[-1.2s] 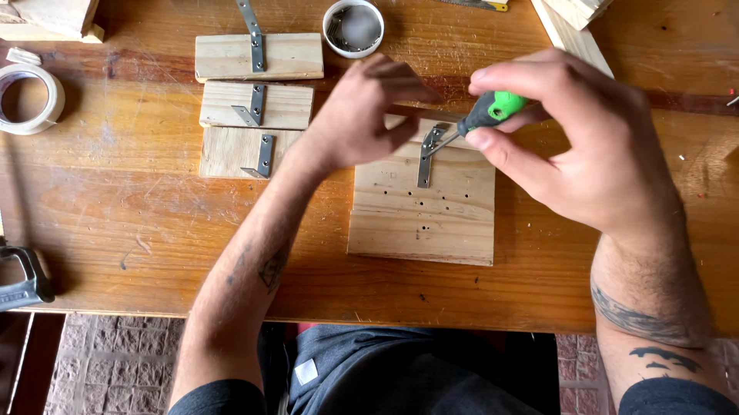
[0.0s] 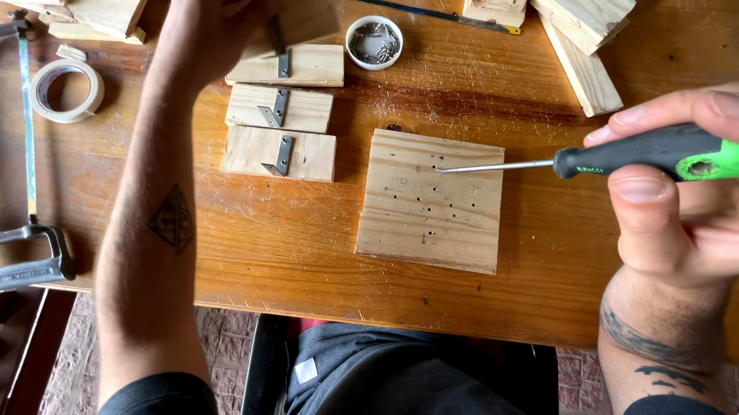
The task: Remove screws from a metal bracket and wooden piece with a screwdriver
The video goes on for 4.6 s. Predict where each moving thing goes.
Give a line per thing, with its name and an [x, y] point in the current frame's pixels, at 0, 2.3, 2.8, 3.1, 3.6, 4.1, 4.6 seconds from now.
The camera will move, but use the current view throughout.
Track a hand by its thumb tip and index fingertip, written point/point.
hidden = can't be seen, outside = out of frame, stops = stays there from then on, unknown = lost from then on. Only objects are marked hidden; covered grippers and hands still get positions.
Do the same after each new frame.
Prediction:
green and black screwdriver: [612, 159] hidden [663, 135] [654, 136] [639, 137] [632, 135] [626, 142]
square wooden board with holes: [432, 201] [471, 78] [467, 71] stops
small wooden block: [278, 154] [278, 154] [278, 154] [278, 154] [278, 155] [336, 216] [422, 212]
metal angle bracket: [283, 158] [283, 158] [283, 158] [283, 158] [281, 157] [329, 209] [414, 204]
wooden block with metal bracket: [281, 25] [275, 72] stops
small metal screw: [286, 141] [286, 141] [286, 141] [286, 141] [286, 143] [352, 218] [412, 222]
left hand: [260, 12]/[242, 20] [472, 141]/[487, 97] [443, 183]/[463, 147] [303, 157]/[288, 146] [282, 172]/[270, 182] [318, 206]/[318, 200] [417, 188]/[416, 185]

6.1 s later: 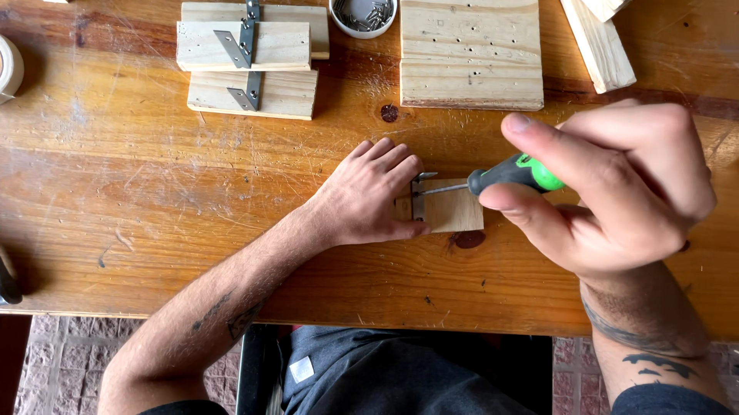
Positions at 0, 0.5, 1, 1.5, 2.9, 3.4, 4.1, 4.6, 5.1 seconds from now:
right hand: [492, 189]/[520, 122] [485, 186]/[509, 138] [527, 191]/[517, 160] [521, 180]/[542, 153] [541, 203]/[510, 174] [510, 212]/[515, 188] [508, 197]/[526, 160] [561, 178]/[504, 170] [508, 208]/[502, 192]

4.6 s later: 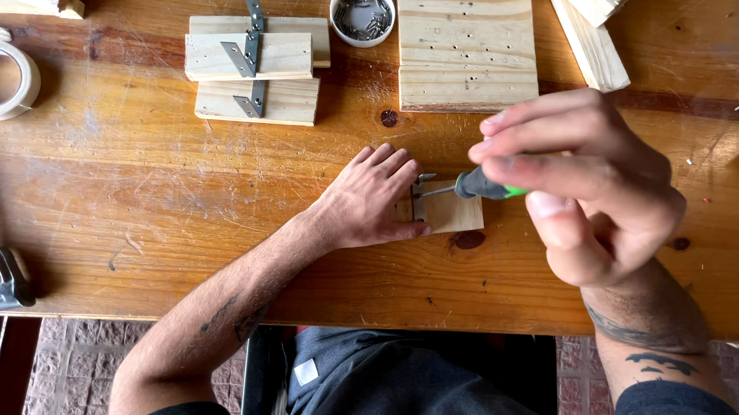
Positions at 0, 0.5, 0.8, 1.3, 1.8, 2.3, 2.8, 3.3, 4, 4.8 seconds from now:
green and black screwdriver: [476, 184] [475, 186] [475, 184] [474, 180] [475, 196] [482, 175] [480, 183] [513, 174] [485, 202] [547, 190]
small metal screw: [417, 196] [416, 197] [417, 196] [415, 197] [416, 198] [416, 196] [418, 200] [416, 195] [403, 175] hidden
left hand: [431, 234]/[406, 184] [431, 234]/[409, 182] [432, 234]/[406, 184] [430, 234]/[407, 183] [431, 235]/[406, 183] [430, 234]/[406, 184] [431, 235]/[406, 184] [408, 199]/[405, 190] [409, 188]/[398, 177] [348, 29]/[365, 20]
right hand: [549, 174]/[496, 168] [499, 204]/[494, 189] [520, 204]/[495, 176] [535, 186]/[511, 151] [507, 217]/[508, 190] [530, 183]/[531, 160] [546, 188]/[527, 165] [535, 183]/[549, 160] [501, 207]/[509, 193] [584, 197]/[598, 170]

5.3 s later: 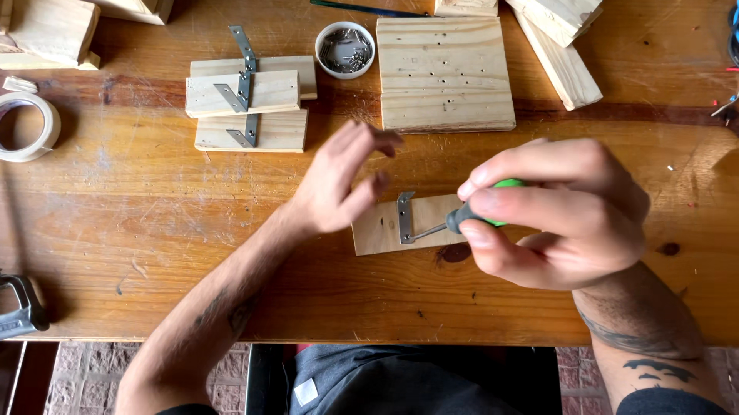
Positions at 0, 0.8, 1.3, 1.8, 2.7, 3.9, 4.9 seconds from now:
green and black screwdriver: [465, 217] [444, 213] [445, 219] [447, 235] [446, 214] [435, 215] [441, 218]
left hand: [382, 173]/[399, 149] [412, 244]/[407, 194] [408, 263]/[400, 199] stops
right hand: [473, 221]/[484, 198] [449, 208]/[470, 190] [442, 234]/[466, 191] [472, 256]/[457, 213] [496, 213]/[463, 203] [483, 222]/[449, 201] [494, 219]/[473, 195]

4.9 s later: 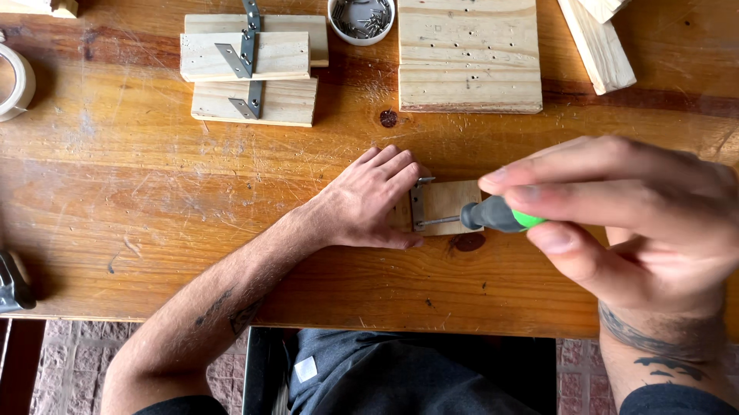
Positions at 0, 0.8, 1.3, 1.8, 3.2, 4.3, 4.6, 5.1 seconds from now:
green and black screwdriver: [482, 214] [479, 226] [481, 221] [483, 214] [483, 230] [486, 225] [482, 223] [490, 213]
left hand: [416, 245]/[411, 181] [418, 244]/[409, 184] [418, 244]/[411, 184] [418, 244]/[415, 183] [420, 244]/[414, 183] [425, 235]/[415, 183] [427, 232]/[419, 180] [428, 223]/[446, 170]
right hand: [545, 219]/[522, 191] [516, 247]/[517, 218] [521, 238]/[516, 219] [553, 210]/[525, 202] [524, 259]/[515, 248] [532, 233]/[530, 222] [514, 249]/[506, 222] [540, 210]/[510, 225]

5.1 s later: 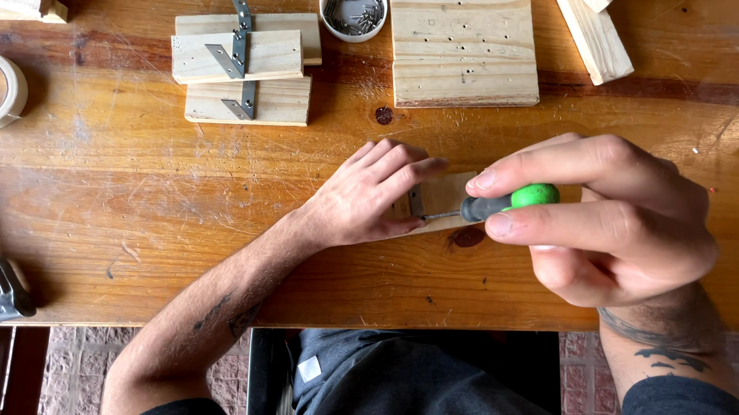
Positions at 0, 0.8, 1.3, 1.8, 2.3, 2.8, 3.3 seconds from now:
green and black screwdriver: [483, 209] [524, 201] [539, 193] [594, 200] [633, 214] [650, 236] [660, 223]
metal angle bracket: [416, 199] [416, 201] [417, 202] [417, 202] [417, 202] [358, 16] [369, 62]
small metal screw: [421, 218] [426, 215] [404, 161] hidden hidden hidden hidden
left hand: [425, 220]/[441, 166] [429, 224]/[425, 213] [404, 164]/[396, 150] unknown
right hand: [533, 204]/[503, 221] [609, 244]/[570, 212] [631, 231]/[583, 208] [695, 218]/[646, 210] outside/[705, 237] outside/[726, 261] outside

